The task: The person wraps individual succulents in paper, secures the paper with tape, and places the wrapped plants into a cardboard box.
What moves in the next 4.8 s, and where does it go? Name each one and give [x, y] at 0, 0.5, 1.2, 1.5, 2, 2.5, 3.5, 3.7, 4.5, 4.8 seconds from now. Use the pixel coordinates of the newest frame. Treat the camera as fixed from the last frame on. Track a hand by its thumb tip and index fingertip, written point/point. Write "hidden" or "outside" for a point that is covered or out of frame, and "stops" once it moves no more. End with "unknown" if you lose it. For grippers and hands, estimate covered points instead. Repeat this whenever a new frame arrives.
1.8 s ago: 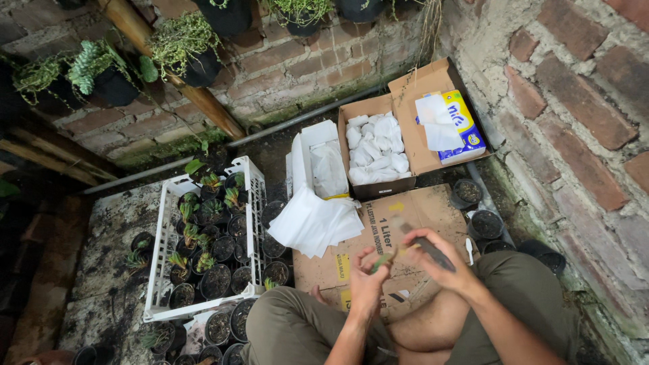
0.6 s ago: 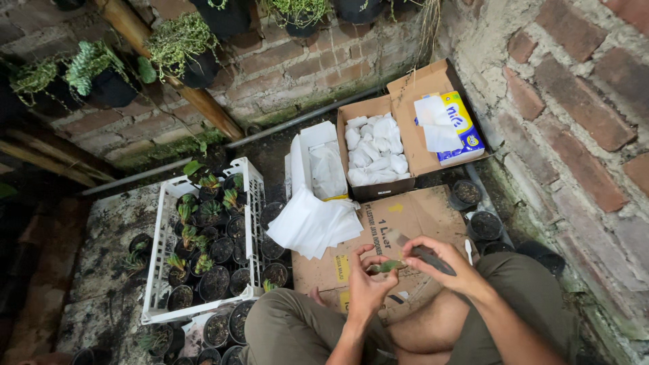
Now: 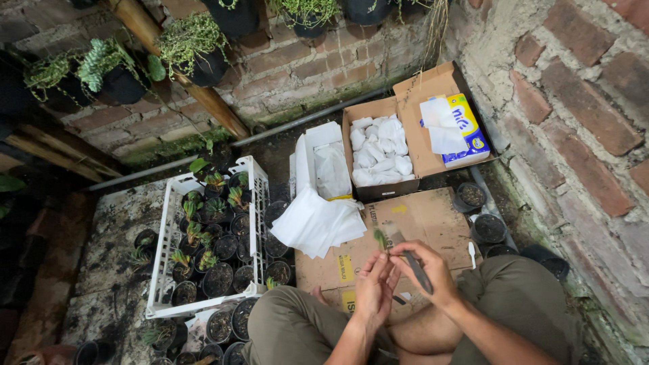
small slender green succulent: [381, 241] [385, 239] [394, 242] [399, 243] [408, 249] [401, 247] [389, 245] [395, 241] [394, 240] [388, 239]
paintbrush with red-tipped handle: [416, 268] [438, 248] [431, 255] [475, 222] [470, 223] [474, 219] [432, 247] [456, 238] [429, 243] [459, 231]
left hand: [386, 256]/[383, 254] [383, 256]/[386, 253] [391, 262]/[393, 254] [392, 261]/[390, 253] [399, 265]/[395, 257] [392, 260]/[386, 254] [385, 262]/[379, 265] [388, 261]/[386, 267] [383, 256]/[380, 250] [376, 253]/[371, 248]
right hand: [392, 263]/[393, 250] [419, 259]/[414, 246] [416, 260]/[410, 252] [459, 224]/[457, 212] [453, 228]/[449, 220] [459, 222]/[456, 216] [421, 244]/[423, 242] [439, 232]/[433, 227] [414, 251]/[414, 225] [451, 232]/[439, 221]

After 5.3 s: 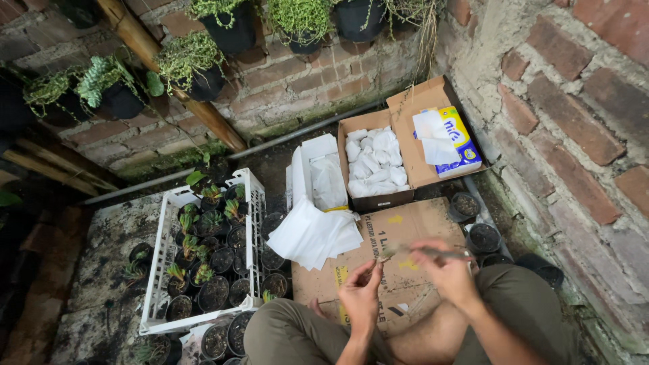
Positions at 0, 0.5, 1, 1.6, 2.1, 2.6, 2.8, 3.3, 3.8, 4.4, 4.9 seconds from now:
small slender green succulent: [390, 253] [396, 255] [397, 259] [389, 249] [406, 263] [411, 227] [415, 222] [421, 222] [424, 224] stops
paintbrush with red-tipped handle: [434, 251] [433, 246] [428, 245] [500, 195] [484, 227] stops
white tissue sheet: hidden hidden hidden hidden hidden hidden hidden hidden [317, 235] [378, 284] [377, 228]
left hand: [379, 265]/[375, 260] [387, 270]/[383, 264] [392, 272]/[389, 267] [379, 263]/[375, 259] [393, 269]/[390, 267] [364, 249]/[359, 242] [310, 232]/[312, 221] [321, 216]/[320, 211] [325, 247]/[326, 242] [369, 272]/[369, 254] [350, 245]/[348, 238]
right hand: [415, 257]/[413, 248] [417, 251]/[415, 243] [416, 252]/[413, 250] [490, 210]/[502, 199] [421, 251]/[413, 231] [414, 229]/[411, 226] [422, 230]/[417, 224] [420, 226]/[422, 209] [389, 229]/[385, 203] [386, 258]/[386, 250] [409, 241]/[406, 235]

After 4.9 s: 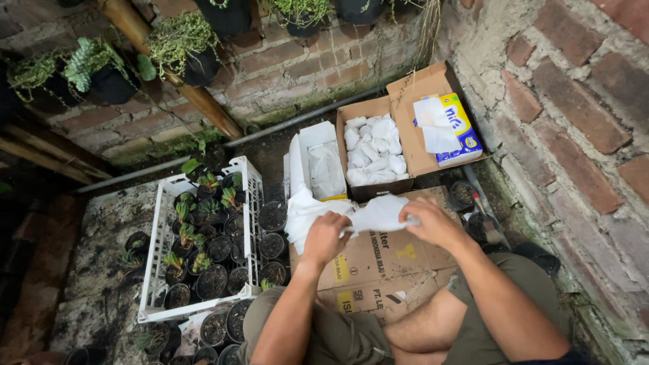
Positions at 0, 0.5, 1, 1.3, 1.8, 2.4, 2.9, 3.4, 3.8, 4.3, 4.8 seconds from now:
small slender green succulent: [429, 215] [429, 215] [428, 208] [375, 270] hidden hidden hidden hidden hidden hidden hidden
white tissue sheet: [377, 216] [381, 247] [380, 250] [377, 249] [378, 247] [377, 246] [378, 245] [377, 245] [381, 245] stops
left hand: [350, 234]/[348, 226] [361, 272]/[362, 271] [352, 284]/[347, 270] [345, 254]/[341, 241] [372, 285]/[371, 279] [374, 282]/[372, 274] [379, 278]/[375, 264] [377, 273]/[377, 268] [386, 278]/[381, 270] [386, 275]/[381, 264] [385, 277]/[379, 263]
right hand: [410, 229]/[407, 224] [406, 275]/[399, 259] [424, 205]/[434, 213] [385, 273]/[377, 265] [390, 276]/[384, 270] [388, 274]/[384, 264] [388, 273]/[387, 267] [386, 273]/[381, 268] [387, 265]/[384, 261] [396, 232]/[389, 233] [389, 266]/[388, 260]

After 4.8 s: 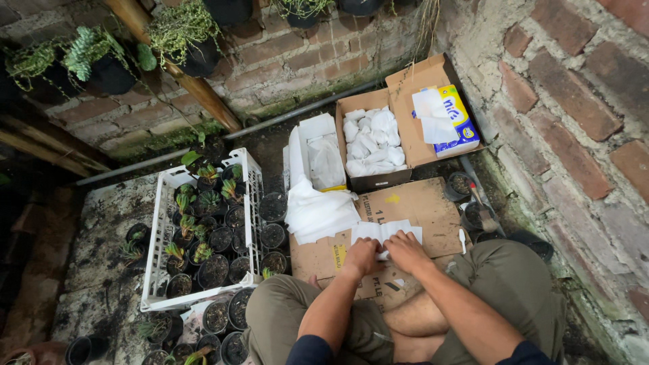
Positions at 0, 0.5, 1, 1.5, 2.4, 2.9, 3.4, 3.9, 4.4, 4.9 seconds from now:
white tissue sheet: [385, 235] [386, 239] [380, 245] [382, 249] [373, 225] [380, 232] [390, 238] [390, 235] [388, 233] [373, 214]
left hand: [385, 266]/[379, 253] [385, 261]/[381, 246] [379, 259]/[376, 247] [376, 252]/[375, 246] [375, 225]/[378, 230] [387, 216]/[385, 227] [396, 239]/[396, 236] [396, 232]/[393, 206] [393, 227]/[387, 215] [368, 205]/[360, 201]
right hand: [389, 255]/[387, 250] [390, 252]/[386, 247] [387, 254]/[385, 247] [387, 251]/[383, 241] [379, 240]/[383, 232] [379, 218]/[384, 209] [388, 208]/[391, 218] [392, 216]/[390, 214] [387, 217]/[388, 213] [371, 220]/[368, 209]

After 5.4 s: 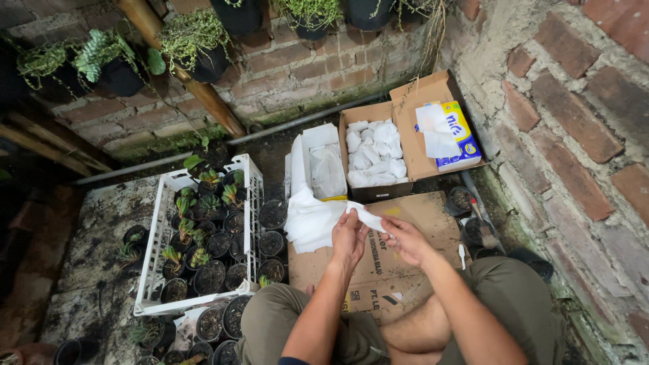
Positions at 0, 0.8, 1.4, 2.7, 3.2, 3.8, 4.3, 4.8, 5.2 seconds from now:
paintbrush with red-tipped handle: [482, 220] [482, 220] [482, 220] [482, 220] [482, 220] [473, 209] [483, 195] [496, 194] [506, 193]
white tissue sheet: [367, 218] [387, 239] [379, 233] [350, 138] hidden hidden hidden hidden hidden
left hand: [355, 209]/[353, 206] [392, 231]/[391, 229] [382, 227]/[378, 223] [380, 209]/[380, 204] [385, 223]/[388, 223] [363, 253]/[363, 240] [210, 325]/[206, 314] [199, 259]/[187, 260] [172, 250]/[172, 257]
right hand: [381, 220]/[375, 219] [391, 239]/[389, 230] [382, 227]/[380, 220] [349, 142]/[350, 138] [355, 153]/[356, 157] [460, 214]/[472, 217] [475, 201]/[484, 201] [481, 196]/[492, 194] [488, 195]/[498, 196]

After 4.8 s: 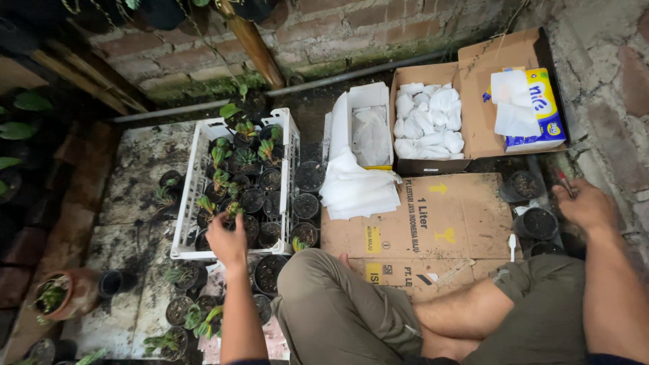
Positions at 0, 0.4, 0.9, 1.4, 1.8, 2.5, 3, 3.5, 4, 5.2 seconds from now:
paintbrush with red-tipped handle: [567, 186] [578, 186] [585, 189] [584, 191] [585, 193] [629, 204] [532, 209] [539, 202] [541, 199] [501, 215]
striped dark green rosette succulent: [244, 158] [244, 158] [244, 158] [248, 157] [235, 161] [406, 203] [464, 219] [459, 216] [464, 222] [455, 216]
left hand: [239, 215]/[227, 215] [212, 202]/[212, 209] [215, 180]/[205, 181] [259, 157]/[245, 142] [235, 155]/[232, 150] [405, 210]/[405, 184] [484, 221]/[470, 215] [473, 219]/[460, 209] [482, 229]/[469, 215] [469, 217]/[463, 212]
right hand: [556, 187]/[568, 186] [563, 187]/[574, 188] [568, 187]/[577, 191] [566, 187]/[578, 188] [568, 185]/[582, 188] outside/[629, 203] [526, 218]/[540, 205] [530, 205]/[545, 196] [533, 201]/[546, 194] [478, 222]/[497, 215]

